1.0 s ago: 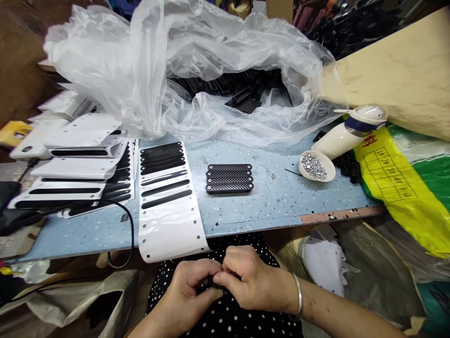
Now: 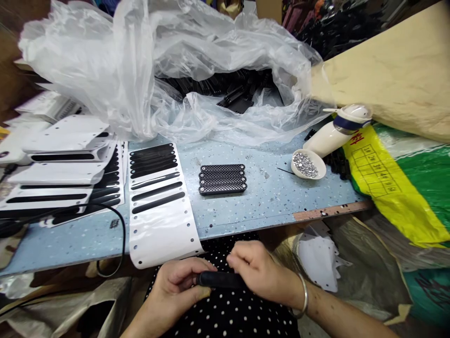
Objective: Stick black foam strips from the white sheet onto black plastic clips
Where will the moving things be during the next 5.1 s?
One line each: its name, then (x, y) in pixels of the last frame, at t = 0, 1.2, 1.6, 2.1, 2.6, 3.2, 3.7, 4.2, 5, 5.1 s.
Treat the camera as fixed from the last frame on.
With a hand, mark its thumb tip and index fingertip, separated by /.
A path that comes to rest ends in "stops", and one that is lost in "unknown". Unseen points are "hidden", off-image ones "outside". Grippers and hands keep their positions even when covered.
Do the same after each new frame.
black plastic clip with foam: (219, 280) (210, 229) (223, 209) (215, 207) stops
white sheet of foam strips: (160, 203) (160, 203) (160, 203) (160, 205) (173, 232) (163, 234) (159, 222) (154, 206) stops
black foam strip: (158, 203) (158, 203) (158, 203) (158, 203) (158, 203) (165, 254) (202, 198) (219, 204) (225, 199) (225, 203)
left hand: (211, 288)/(215, 279) (221, 218)/(224, 230) (205, 217)/(219, 207) (168, 241)/(166, 219) (134, 278)/(131, 278) (129, 276)/(139, 274) unknown
right hand: (231, 255)/(239, 273) (235, 198)/(227, 196) (239, 204)/(233, 205) (238, 223)/(231, 230) (170, 260)/(162, 252) (144, 270)/(136, 261) (176, 197)/(176, 200) (211, 209)/(208, 204) (236, 195)/(230, 194) (236, 198)/(232, 197)

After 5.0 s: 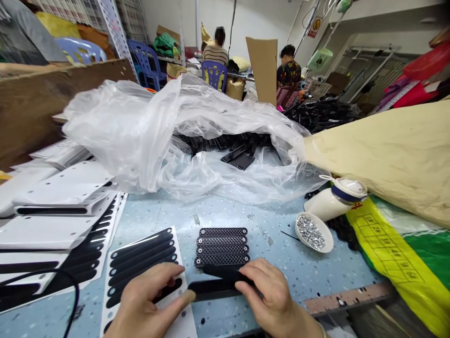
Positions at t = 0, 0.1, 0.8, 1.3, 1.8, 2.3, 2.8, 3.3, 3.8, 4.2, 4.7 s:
black foam strip: (226, 273) (226, 278) (236, 270) (216, 270) (215, 272) (215, 271) (215, 271) (215, 269) (216, 268) (215, 268) (223, 269)
black textured plastic clip: (222, 262) (222, 262) (219, 271) (217, 274) (216, 276) (216, 275) (215, 275) (215, 274) (216, 274) (215, 274) (223, 274)
left hand: (190, 290)/(190, 274) (193, 294)/(196, 286) (196, 275)/(202, 269) (193, 277)/(200, 273) (193, 277)/(200, 272) (193, 275)/(200, 272) (194, 275)/(206, 268) stops
right hand: (243, 279)/(235, 277) (243, 283)/(237, 281) (248, 272)/(242, 269) (236, 273)/(228, 273) (233, 273)/(228, 274) (232, 272)/(227, 273) (230, 272)/(227, 273) (230, 274)/(225, 271) (231, 276)/(224, 271) (230, 276)/(225, 270) (269, 264)/(264, 264)

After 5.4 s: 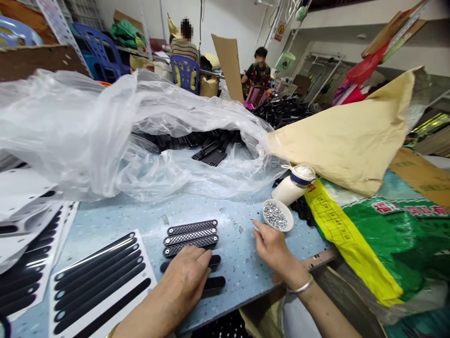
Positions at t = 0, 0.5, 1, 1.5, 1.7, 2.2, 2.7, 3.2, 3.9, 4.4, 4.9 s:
thin black pick tool: (255, 223) (254, 236) (231, 269) (226, 266) (223, 265) (233, 255) (242, 246) (249, 239) (245, 226) stops
left hand: (207, 263)/(215, 266) (206, 266)/(213, 264) (209, 265)/(216, 262) (211, 265)/(216, 266) (210, 265)/(215, 271) (211, 264)/(218, 267) (211, 263)/(220, 262) (213, 262)/(219, 266) (212, 262)/(220, 263) (204, 265)/(214, 267) (193, 263)/(195, 279)
right hand: (256, 231)/(249, 224) (261, 238)/(259, 248) (237, 269)/(230, 269) (231, 265)/(227, 277) (230, 264)/(225, 277) (232, 271)/(228, 285) (227, 268)/(219, 276) (253, 239)/(247, 237) (216, 259)/(223, 265) (218, 255)/(222, 262) (216, 261)/(220, 269)

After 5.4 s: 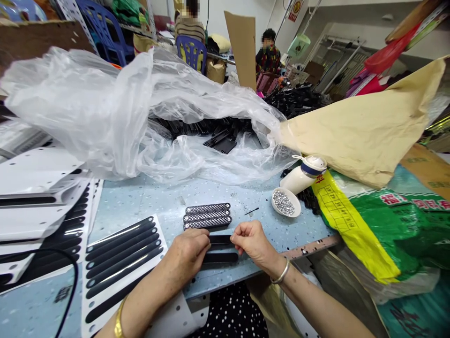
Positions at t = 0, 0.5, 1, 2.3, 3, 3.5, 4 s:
white sheet of foam strips: (127, 278) (127, 278) (127, 278) (124, 305) outside (109, 321) (130, 294)
black foam strip: (220, 239) (220, 239) (220, 238) (205, 243) stops
black foam strip: (120, 296) (120, 296) (120, 296) (120, 296) (119, 335) (253, 241) (210, 247)
black textured plastic clip: (220, 245) (220, 244) (220, 244) (205, 245) stops
left hand: (209, 241)/(210, 252) (209, 241)/(211, 252) (209, 240)/(210, 252) outside outside unknown
right hand: (230, 238)/(235, 244) (232, 238)/(235, 244) (232, 239)/(238, 242) (204, 282)/(194, 282) outside (229, 235)/(232, 228) (225, 251)/(229, 245)

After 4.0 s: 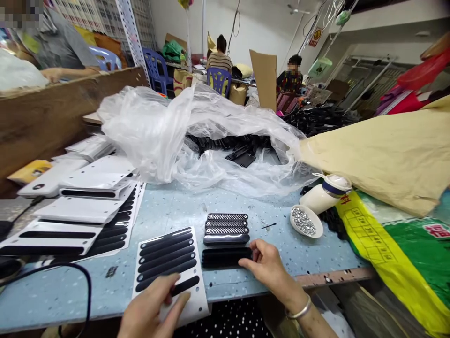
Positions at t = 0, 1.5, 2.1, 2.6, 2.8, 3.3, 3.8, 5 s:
white sheet of foam strips: (169, 273) (171, 245) stops
black foam strip: (229, 253) (229, 239) (228, 233) (246, 233) (243, 231) (243, 233) (221, 231) (219, 231)
left hand: (185, 296)/(181, 282) (231, 237)/(225, 249) (221, 229)/(214, 239) (203, 231)/(203, 230) (206, 231)/(207, 232) (204, 234)/(209, 233) (205, 235)/(210, 235) (204, 235)/(212, 233)
right hand: (242, 259)/(247, 254) (238, 242)/(230, 245) (240, 235)/(234, 230) (249, 237)/(248, 234) (246, 235)/(244, 231) (247, 234)/(243, 232) (231, 232)/(228, 231) (229, 234)/(227, 233)

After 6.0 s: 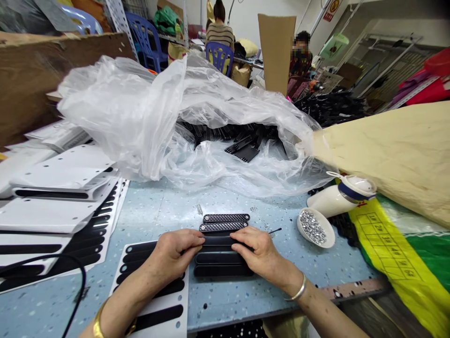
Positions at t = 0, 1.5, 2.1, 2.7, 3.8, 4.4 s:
white sheet of foam strips: (149, 293) outside outside (136, 278) stops
black foam strip: (218, 240) (226, 245) stops
black foam strip: (156, 316) outside outside (195, 283) (233, 216) (219, 228)
left hand: (199, 244)/(208, 246) outside outside unknown
right hand: (234, 244)/(226, 238) outside outside (195, 287)/(193, 277) (248, 222)/(242, 220) (239, 229)/(231, 226)

